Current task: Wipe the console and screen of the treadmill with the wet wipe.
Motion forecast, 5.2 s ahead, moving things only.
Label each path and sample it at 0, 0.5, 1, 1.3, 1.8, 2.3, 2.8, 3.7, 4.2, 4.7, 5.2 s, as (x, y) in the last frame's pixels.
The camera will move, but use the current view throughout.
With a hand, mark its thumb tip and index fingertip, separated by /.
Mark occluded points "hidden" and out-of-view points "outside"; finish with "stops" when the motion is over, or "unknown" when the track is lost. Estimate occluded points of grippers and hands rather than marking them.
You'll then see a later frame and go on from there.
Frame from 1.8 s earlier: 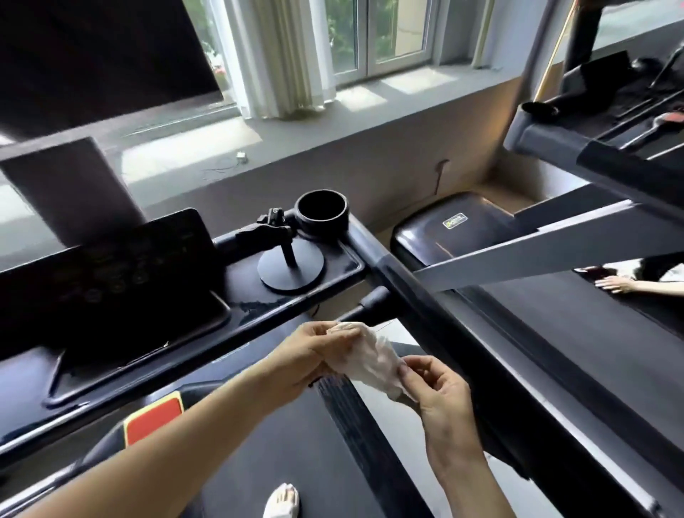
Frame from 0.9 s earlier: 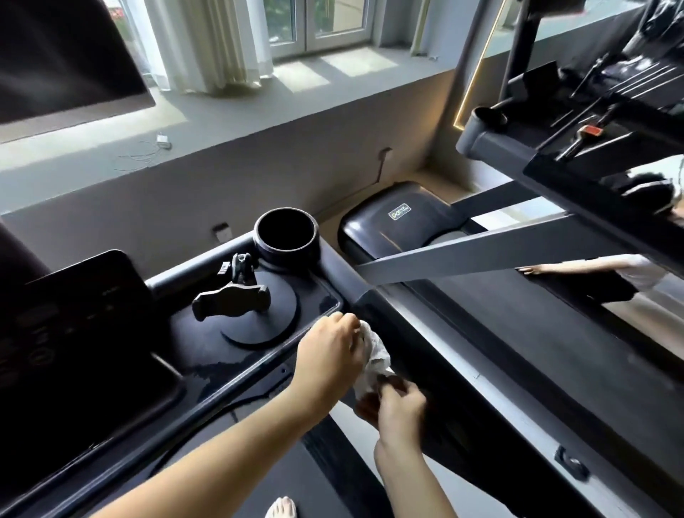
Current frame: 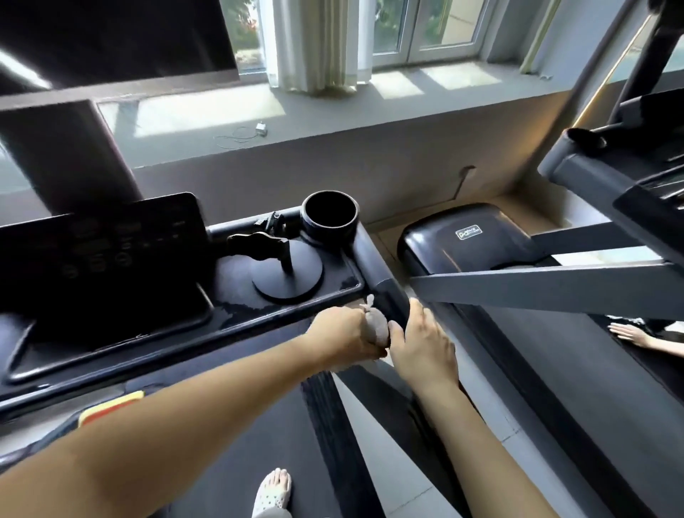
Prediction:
white wet wipe: (375, 324) (374, 299) (355, 317) (371, 314) (363, 360) (326, 327) (364, 323) (364, 334) (339, 340) (292, 384) (303, 389)
left hand: (382, 350)/(360, 339) (362, 311)/(364, 308) (331, 331)/(340, 329) (357, 349)/(370, 330) (366, 357)/(367, 340) (323, 331)/(334, 338) (360, 346)/(352, 332) (333, 356)/(342, 346) (338, 353)/(327, 337) (340, 371)/(326, 366) (334, 380)/(324, 331)
right hand: (393, 321)/(412, 299) (399, 326)/(408, 303) (405, 325)/(410, 304) (406, 325)/(410, 304) (402, 344)/(398, 336) (395, 346)/(396, 345) (395, 346)/(397, 346) (389, 349)/(395, 348) (379, 355)/(391, 352) (388, 353)/(394, 354) (355, 346)/(351, 339)

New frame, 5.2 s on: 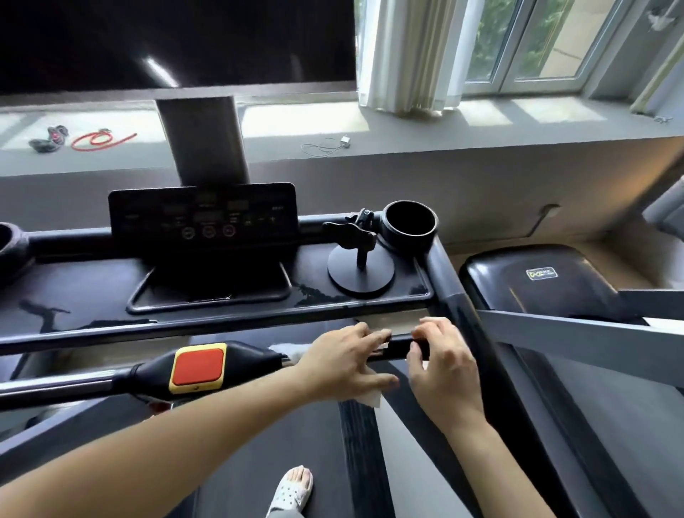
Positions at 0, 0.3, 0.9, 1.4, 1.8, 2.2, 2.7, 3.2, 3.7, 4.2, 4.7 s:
white wet wipe: (358, 379) (358, 347) (346, 384) (334, 355) (322, 371) (273, 371) (254, 363) (215, 374) (176, 372) (193, 362) (257, 388)
left hand: (391, 377)/(385, 330) (359, 383)/(343, 338) (376, 387)/(344, 362) (299, 361)/(308, 354) (327, 378)/(315, 370) (240, 372)/(247, 362) (261, 389)/(241, 353) (221, 418)/(205, 349) (164, 409)/(157, 398) (205, 379)/(186, 366) (284, 394)/(259, 375)
right hand: (417, 349)/(415, 341) (378, 335)/(370, 334) (373, 366)/(372, 352) (340, 326)/(350, 343) (344, 330)/(354, 347) (347, 331)/(356, 349) (355, 336)/(362, 352) (269, 329)/(279, 354) (273, 330)/(280, 352) (276, 332)/(283, 354) (284, 317)/(278, 332)

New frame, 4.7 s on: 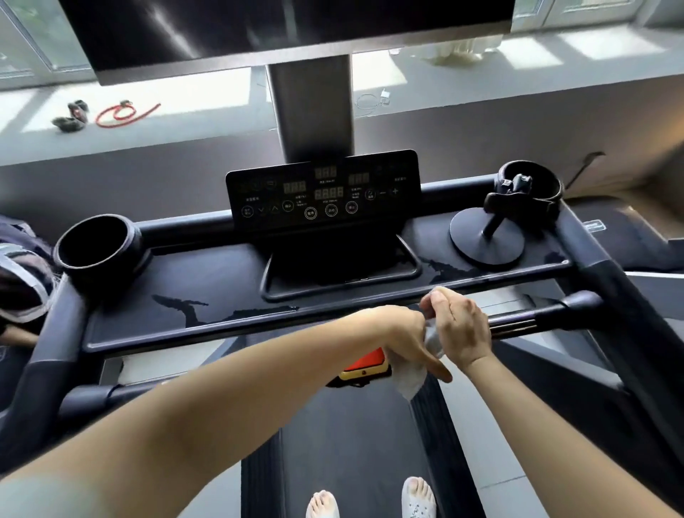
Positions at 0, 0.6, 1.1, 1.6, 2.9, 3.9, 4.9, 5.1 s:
white wet wipe: (413, 368) (430, 366) (424, 373) (406, 380) (354, 440) (258, 355) (263, 370) (246, 381)
red safety clip on a cord: (318, 394) (318, 394) (318, 394) (312, 397) hidden hidden hidden (223, 439)
left hand: (448, 374)/(408, 355) (418, 372)/(427, 358) (390, 412)/(387, 398) (312, 403)/(301, 398) (321, 414)/(327, 419) (244, 339)/(250, 340) (166, 396)/(158, 388) (143, 421)/(138, 397)
right hand: (437, 297)/(424, 312) (450, 388)/(436, 393) (421, 366)/(420, 352) (409, 389)/(397, 374) (376, 425)/(349, 414) (271, 435)/(246, 399) (305, 384)/(284, 372) (264, 392)/(263, 379)

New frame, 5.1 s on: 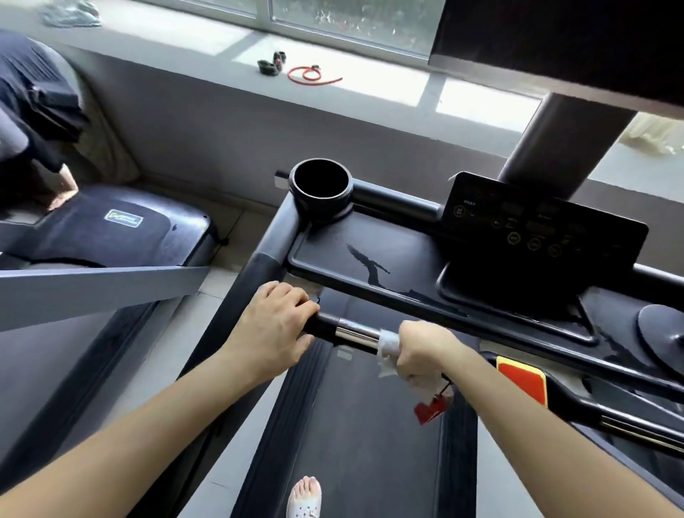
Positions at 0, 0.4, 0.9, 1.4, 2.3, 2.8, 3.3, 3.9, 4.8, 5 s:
white wet wipe: (391, 352) (364, 338) (322, 333) (331, 339) (295, 325) (290, 290) (301, 284) (281, 287) (274, 244) (262, 276)
left hand: (311, 340)/(311, 318) (296, 334)/(310, 312) (252, 302)/(247, 283) (252, 307)/(249, 293) (238, 306)/(243, 281) (234, 304)/(242, 282) (236, 306)/(244, 284) (232, 310)/(241, 286) (249, 285)/(248, 268) (244, 284)/(247, 269)
right hand: (403, 370)/(409, 358) (399, 360)/(388, 347) (321, 338)/(332, 332) (329, 357)/(339, 350) (276, 292)/(302, 313) (268, 336)/(276, 300) (315, 278)/(307, 268) (300, 283)/(295, 274) (288, 254)/(290, 253) (276, 294)/(283, 293)

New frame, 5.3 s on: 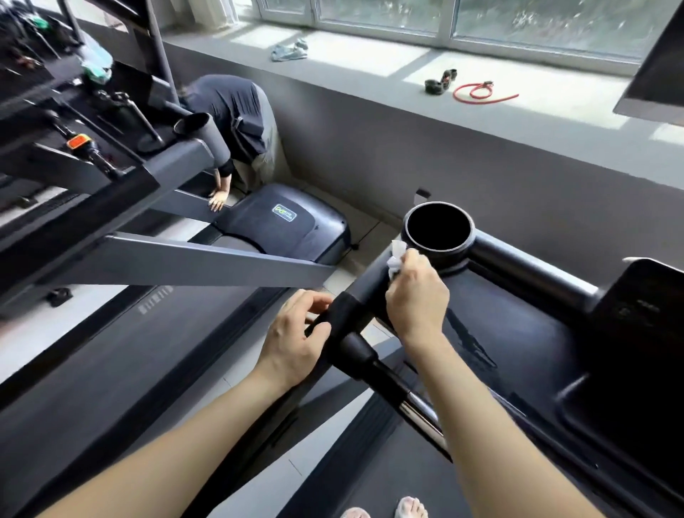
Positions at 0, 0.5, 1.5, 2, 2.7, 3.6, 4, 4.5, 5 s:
white wet wipe: (397, 257) (386, 256) (173, 498) outside outside outside outside outside outside
left hand: (324, 325)/(335, 307) (321, 323)/(329, 306) (154, 474)/(169, 481) (131, 482)/(158, 482) outside outside outside outside outside
right hand: (405, 272)/(406, 272) (396, 268)/(397, 269) (184, 509)/(175, 513) outside outside outside outside outside outside

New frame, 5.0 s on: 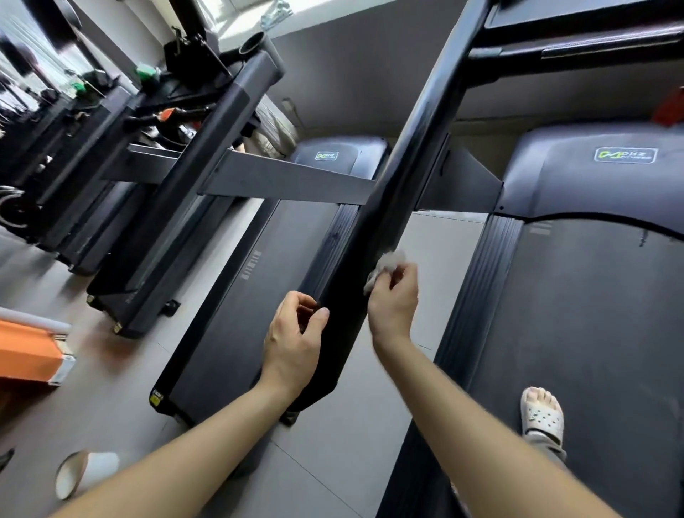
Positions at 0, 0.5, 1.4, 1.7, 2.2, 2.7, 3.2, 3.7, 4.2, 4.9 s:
white wet wipe: (385, 269) (384, 275) (366, 333) (411, 224) (420, 194) (415, 158) (429, 168) (433, 169) (434, 122) (440, 122)
left hand: (323, 309)/(317, 311) (323, 307)/(317, 310) (330, 300)/(323, 297) (378, 223)/(361, 218) (364, 217)/(362, 215) (363, 207)/(365, 210) (376, 197)/(366, 204) (398, 171)/(385, 169) stops
right hand: (386, 271)/(382, 275) (392, 273)/(381, 280) (365, 352)/(364, 340) (402, 232)/(404, 230) (419, 207)/(415, 206) (422, 161)/(416, 164) (431, 178)/(426, 170) (435, 172)/(430, 175) (436, 126)/(431, 128) (447, 129)/(441, 125)

